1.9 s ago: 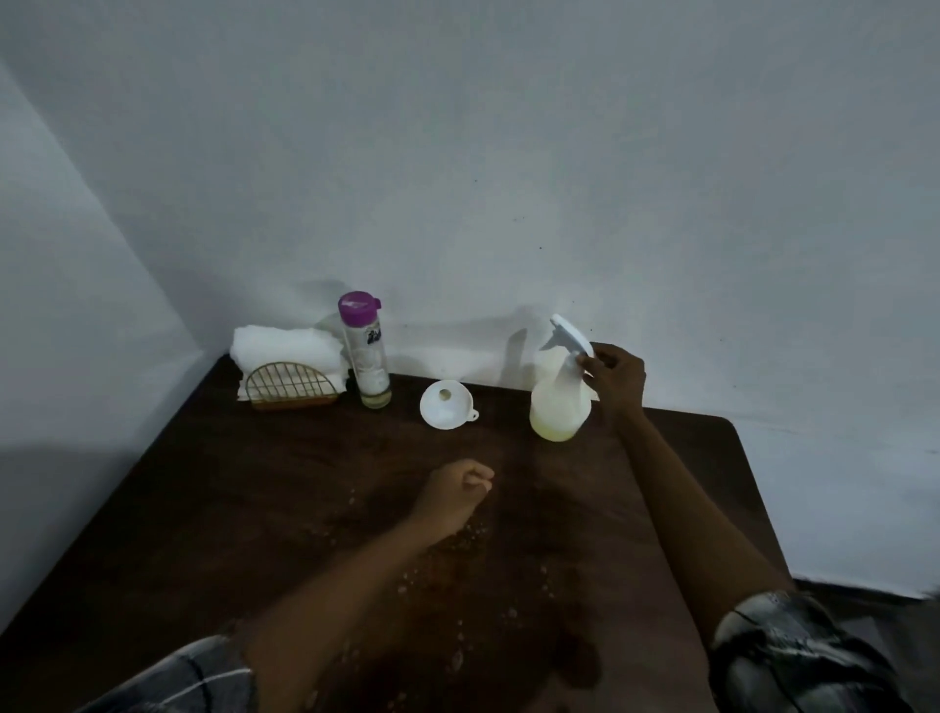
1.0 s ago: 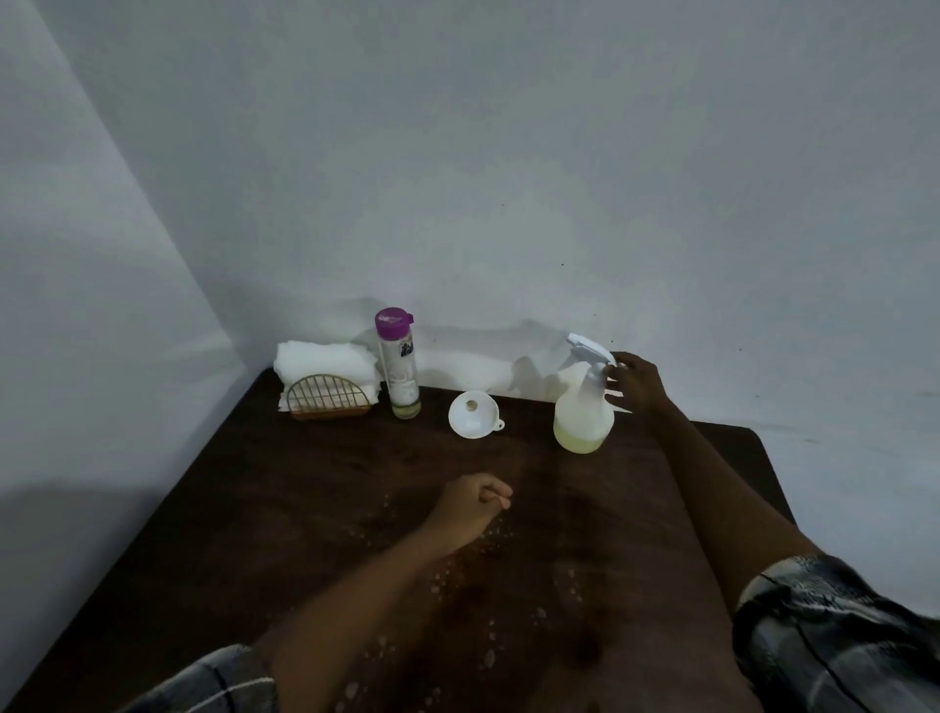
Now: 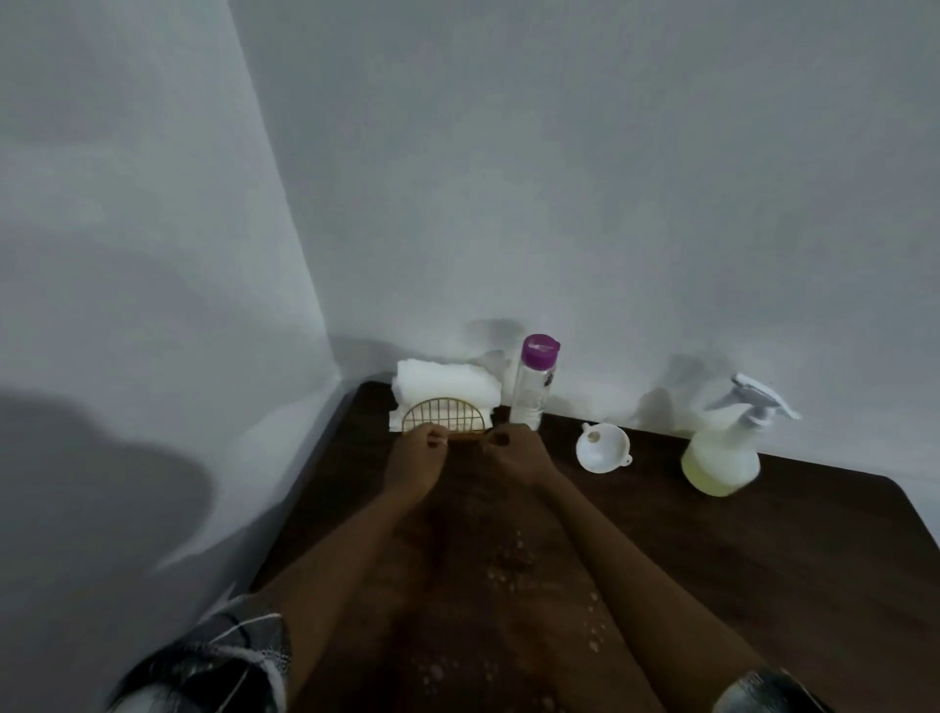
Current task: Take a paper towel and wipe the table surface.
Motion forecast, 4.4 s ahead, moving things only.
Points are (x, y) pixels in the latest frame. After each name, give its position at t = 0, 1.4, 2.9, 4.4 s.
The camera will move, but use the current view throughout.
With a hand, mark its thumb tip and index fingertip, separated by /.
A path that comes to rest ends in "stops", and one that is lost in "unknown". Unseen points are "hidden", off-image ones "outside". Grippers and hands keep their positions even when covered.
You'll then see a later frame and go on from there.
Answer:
white folded paper towel: hidden (430, 367) (338, 379) (399, 344)
left hand: (442, 439)/(447, 432) (424, 374)/(414, 358) (327, 376)/(287, 345) (347, 330)/(374, 335)
right hand: (489, 445)/(486, 451) (440, 352)/(441, 347) (449, 369)/(452, 373) (440, 331)/(442, 328)

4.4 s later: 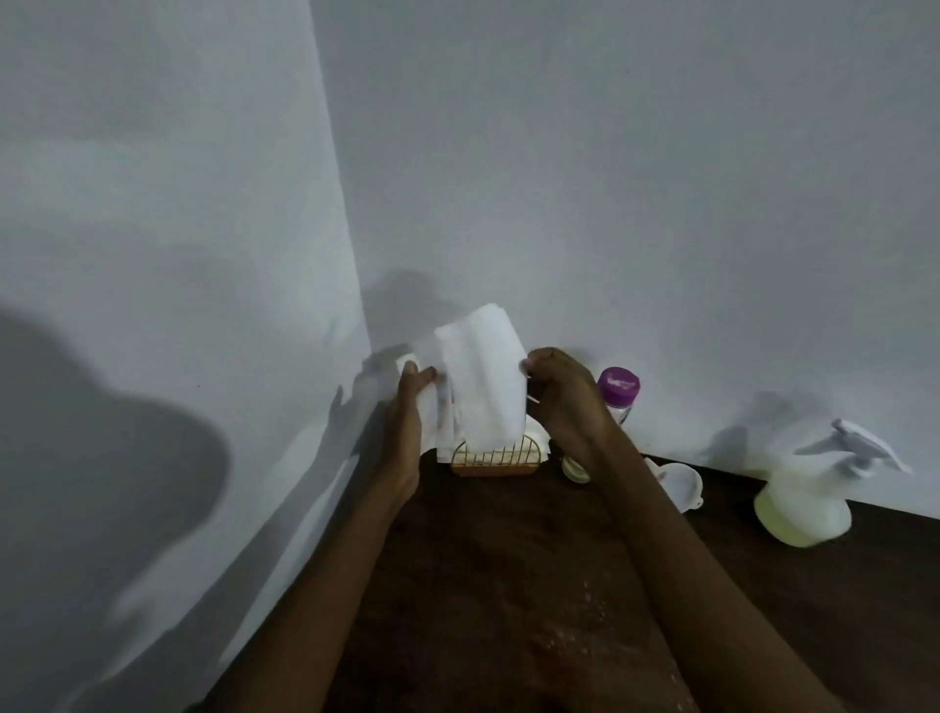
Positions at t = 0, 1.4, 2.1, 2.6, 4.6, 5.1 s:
white folded paper towel: (473, 379) outside outside outside (678, 705) (810, 635)
left hand: (415, 362)/(439, 366) outside/(654, 648) outside outside/(705, 675) (450, 648)/(429, 606) (434, 625)/(413, 588)
right hand: (521, 367)/(527, 366) outside/(646, 701) outside outside outside/(633, 708) (792, 654)/(798, 608)

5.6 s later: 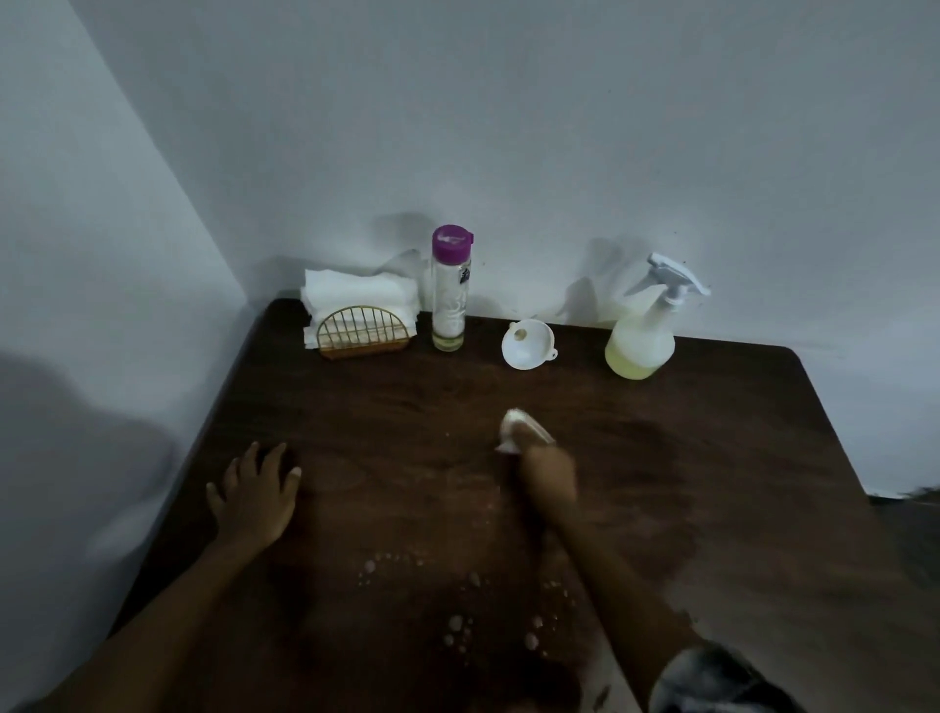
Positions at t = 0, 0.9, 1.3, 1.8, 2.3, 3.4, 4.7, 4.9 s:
white folded paper towel: (523, 432) (400, 455) (528, 470) (396, 499) (447, 510) (358, 629) (460, 684) (573, 641)
left hand: (295, 468)/(279, 445) (242, 480)/(225, 448) (246, 483)/(226, 448) (242, 486)/(226, 449) (242, 487)/(227, 449) (309, 569)/(321, 538) (420, 631)/(433, 584) (443, 629)/(457, 583)
right hand: (509, 453)/(509, 440) (391, 469)/(392, 452) (504, 508)/(515, 470) (381, 530)/(382, 500) (412, 536)/(431, 502) (363, 659)/(344, 635) outside/(437, 677) (566, 679)/(559, 636)

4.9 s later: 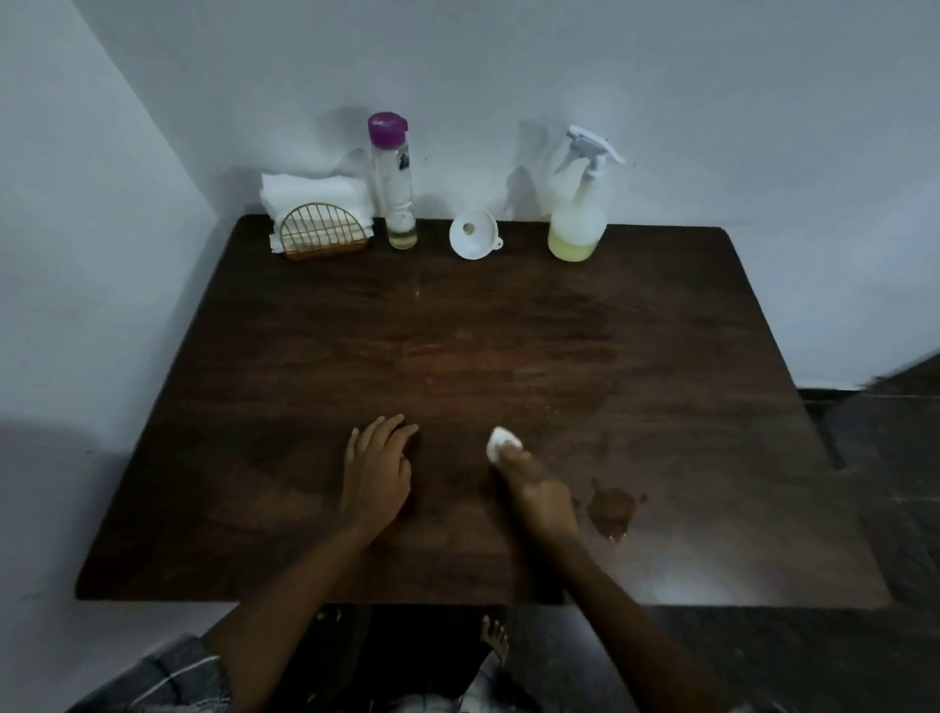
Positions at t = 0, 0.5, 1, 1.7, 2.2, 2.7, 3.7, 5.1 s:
white folded paper towel: (502, 445) (520, 487) (594, 482) (677, 492) (765, 511) (637, 542) (826, 517) (635, 383)
left hand: (399, 451)/(410, 419) (449, 455)/(465, 424) (477, 456)/(495, 428) (486, 453)/(504, 430) (505, 459)/(523, 437) (547, 470)/(565, 455) (561, 471)/(571, 460) (468, 378)/(481, 359)
right hand: (495, 470)/(493, 445) (526, 501)/(514, 485) (610, 479)/(606, 484) (679, 506)/(677, 509) (764, 523)/(759, 522) (634, 557)/(626, 549) (812, 532)/(803, 535) (631, 398)/(621, 395)

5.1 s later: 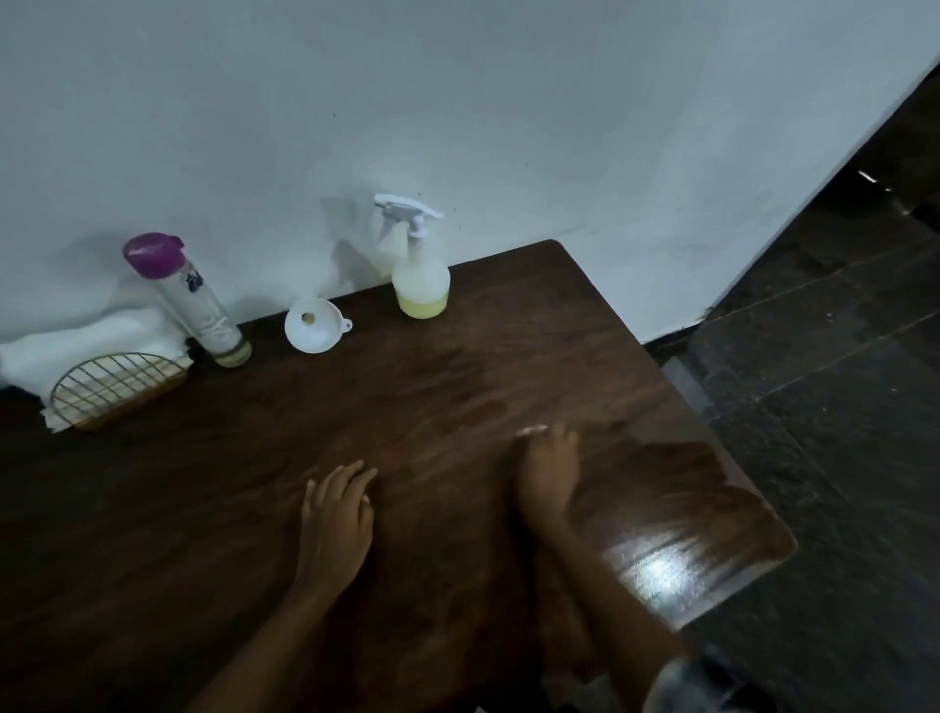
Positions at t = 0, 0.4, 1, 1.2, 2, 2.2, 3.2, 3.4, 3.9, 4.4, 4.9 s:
white folded paper towel: (533, 431) (551, 408) (460, 425) (623, 344) (575, 305) (397, 383) (555, 324) (614, 322) (643, 354) (637, 339) (768, 515)
left hand: (362, 498)/(371, 467) (401, 451)/(408, 419) (401, 437)/(408, 398) (391, 441)/(398, 406) (403, 399)/(407, 373) (391, 381)/(390, 360) (415, 392)/(423, 370) (432, 402)/(443, 383) (488, 411)/(505, 393) (516, 415)/(536, 397) (571, 433)/(591, 422)
right hand: (534, 449)/(525, 446) (561, 414)/(557, 414) (459, 426)/(451, 431) (625, 354)/(620, 355) (575, 312)/(573, 317) (402, 388)/(397, 380) (560, 333)/(553, 334) (624, 330)/(617, 328) (646, 368)/(641, 362) (641, 352)/(632, 350) (766, 541)/(756, 522)

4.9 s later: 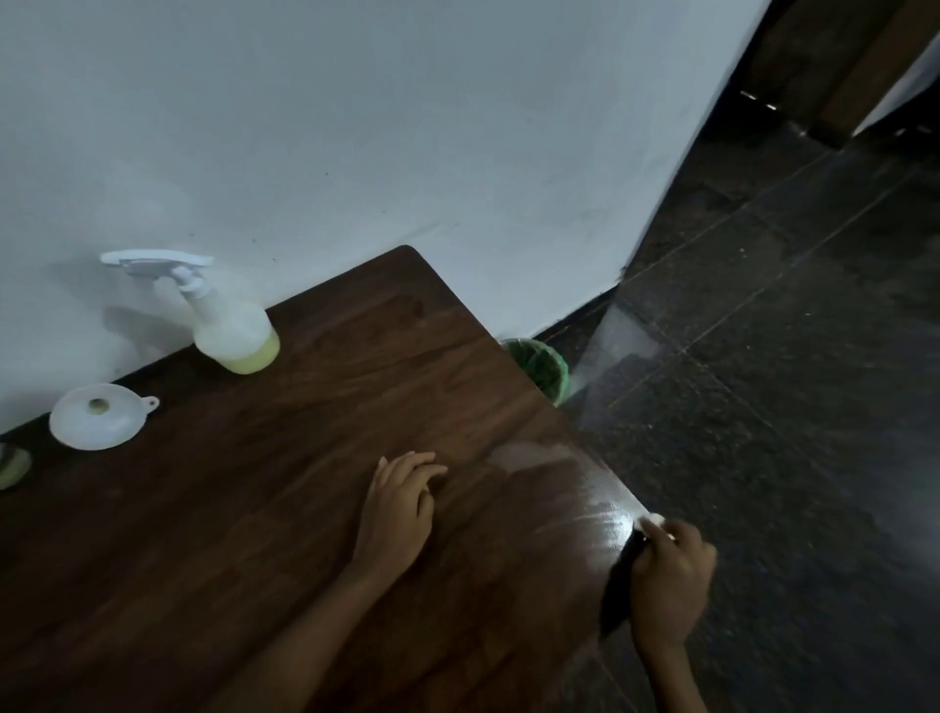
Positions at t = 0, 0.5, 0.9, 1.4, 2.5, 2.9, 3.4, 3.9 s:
white folded paper towel: (649, 523) (514, 446) (490, 450) (437, 548) outside outside outside outside
left hand: (420, 484)/(444, 464) (382, 515)/(409, 478) (311, 557)/(325, 508) outside/(209, 681) outside outside outside outside
right hand: (649, 554)/(638, 534) (518, 465)/(511, 457) (494, 472)/(488, 460) (443, 564)/(440, 553) outside outside outside outside

